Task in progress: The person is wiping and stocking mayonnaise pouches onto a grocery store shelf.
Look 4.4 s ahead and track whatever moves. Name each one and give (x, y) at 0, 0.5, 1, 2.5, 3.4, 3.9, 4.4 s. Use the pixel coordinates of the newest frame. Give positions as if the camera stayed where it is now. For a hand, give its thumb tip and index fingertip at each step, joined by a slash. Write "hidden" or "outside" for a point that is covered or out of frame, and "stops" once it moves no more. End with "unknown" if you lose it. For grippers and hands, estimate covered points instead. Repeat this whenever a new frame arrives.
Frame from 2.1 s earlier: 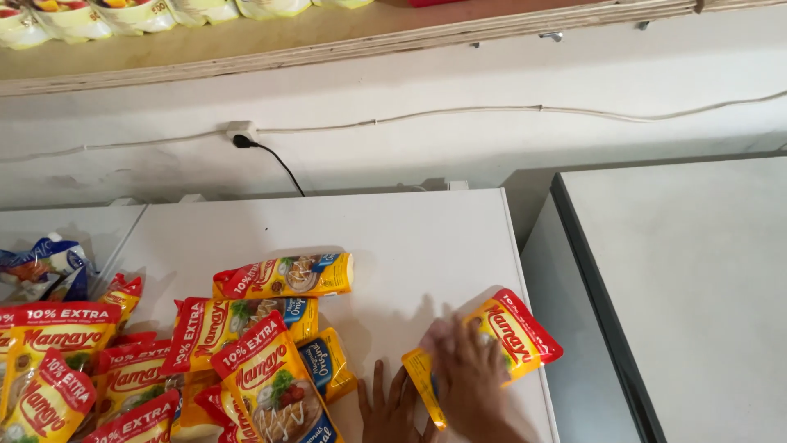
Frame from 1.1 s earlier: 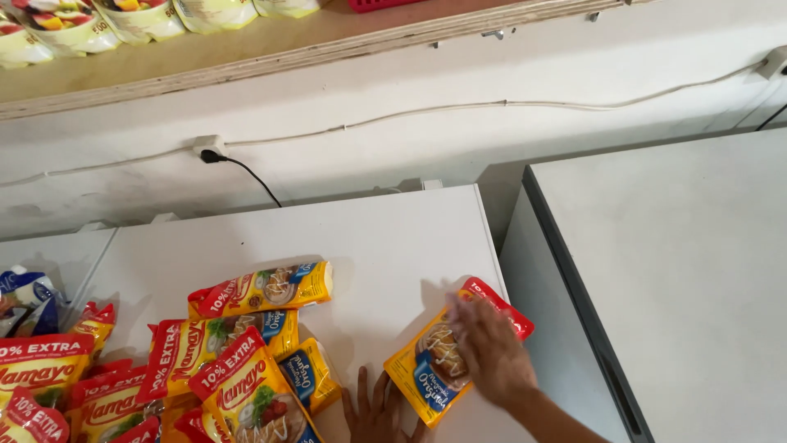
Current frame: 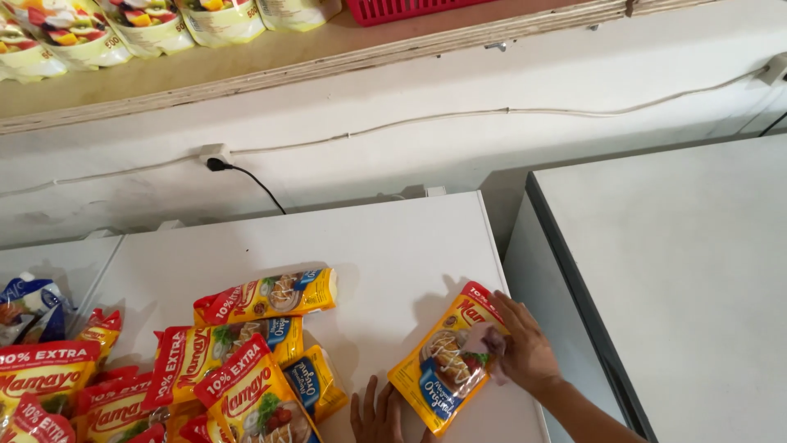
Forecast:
yellow Mamayo mayonnaise pouch: (451, 357) (452, 352) (455, 376) (453, 373) (537, 378) (608, 298) outside
small pink wiping cloth: (484, 338) (502, 309) (465, 278) (527, 312) (484, 371) hidden hidden
left hand: (435, 420)/(396, 381) (437, 426)/(423, 409) (394, 382)/(403, 383) (395, 388)/(409, 396) (518, 399)/(522, 367) unknown
right hand: (498, 332)/(494, 299) (515, 322)/(518, 310) (482, 287)/(479, 273) (512, 338)/(510, 324) (572, 319)/(512, 324) (656, 217)/(597, 245) outside

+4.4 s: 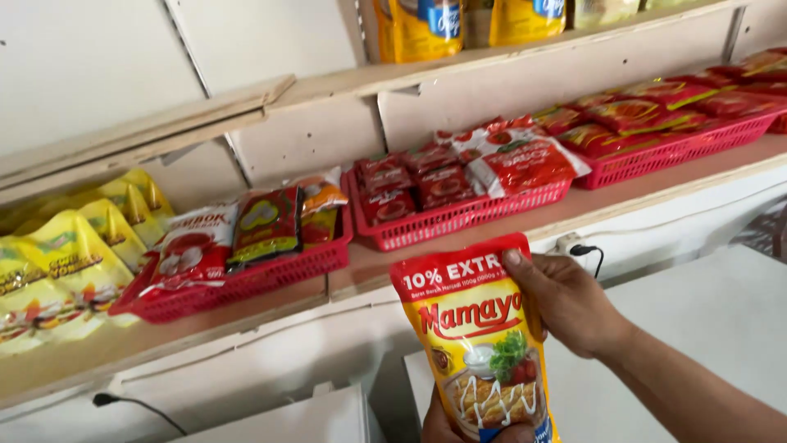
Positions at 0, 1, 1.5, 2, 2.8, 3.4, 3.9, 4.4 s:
yellow Mamayo mayonnaise pouch: (481, 354) outside outside outside outside outside outside outside
left hand: outside/(492, 387) outside outside outside outside (474, 15)/outside (471, 7)/outside (470, 14)/outside
right hand: (512, 255)/(495, 294) outside outside outside outside outside outside outside

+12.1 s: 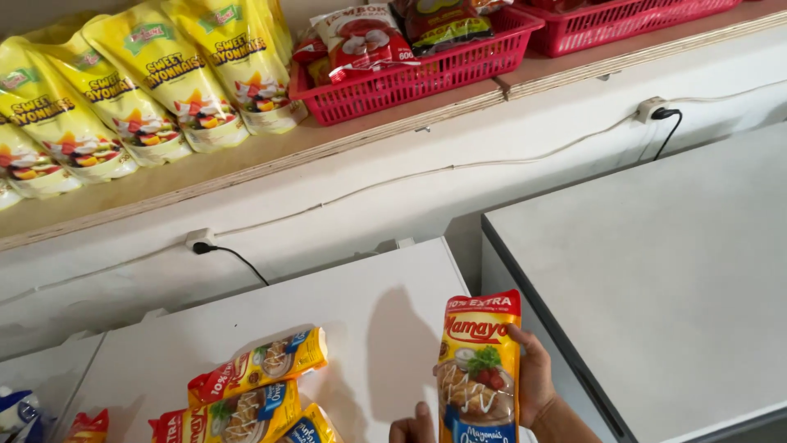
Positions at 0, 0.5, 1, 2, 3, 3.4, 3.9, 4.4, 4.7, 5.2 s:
yellow Mamayo mayonnaise pouch: (480, 375) (542, 270) (693, 65) outside outside outside outside outside outside outside
right hand: (513, 323)/(458, 334) (564, 212)/(518, 231) (674, 7)/(636, 40) outside outside outside outside outside outside outside

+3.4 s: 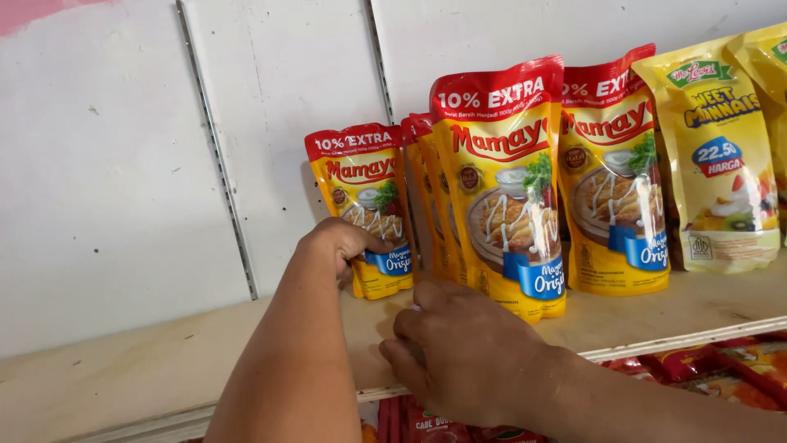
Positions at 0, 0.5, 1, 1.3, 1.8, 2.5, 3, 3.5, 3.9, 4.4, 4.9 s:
yellow Mamayo mayonnaise pouch: (364, 212) (371, 214) (383, 208) (382, 209) (375, 212) (250, 294) hidden hidden hidden hidden hidden
left hand: (394, 246)/(384, 234) (399, 245)/(386, 236) (409, 242)/(389, 236) (406, 243)/(383, 237) (387, 289)/(377, 266) outside outside unknown
right hand: (391, 357)/(411, 351) (399, 360)/(415, 354) (400, 359)/(417, 352) (399, 357)/(418, 351) (434, 347)/(412, 319) outside outside unknown

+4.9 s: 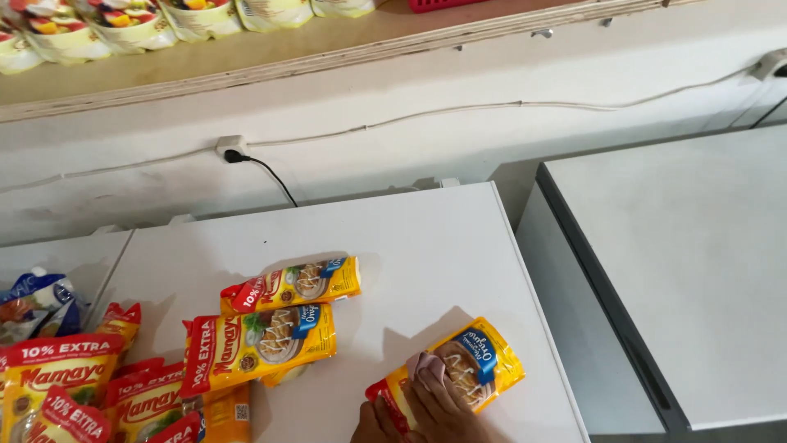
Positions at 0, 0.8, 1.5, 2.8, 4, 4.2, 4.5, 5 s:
yellow Mamayo mayonnaise pouch: (448, 379) (439, 392) (449, 379) (453, 377) (434, 374) (437, 369) (428, 372) (428, 382)
small pink wiping cloth: (429, 370) (460, 320) (486, 388) hidden (458, 317) (378, 382) (454, 307) (448, 312)
left hand: (381, 399)/(382, 413) (380, 399)/(385, 409) (387, 397)/(389, 417) (390, 395)/(387, 416) (380, 406)/(359, 392) (373, 401)/(354, 392) (367, 406)/(352, 389) (366, 404)/(360, 396)
right hand: (423, 419)/(419, 379) (459, 352)/(451, 325) (486, 379)/(488, 335) unknown

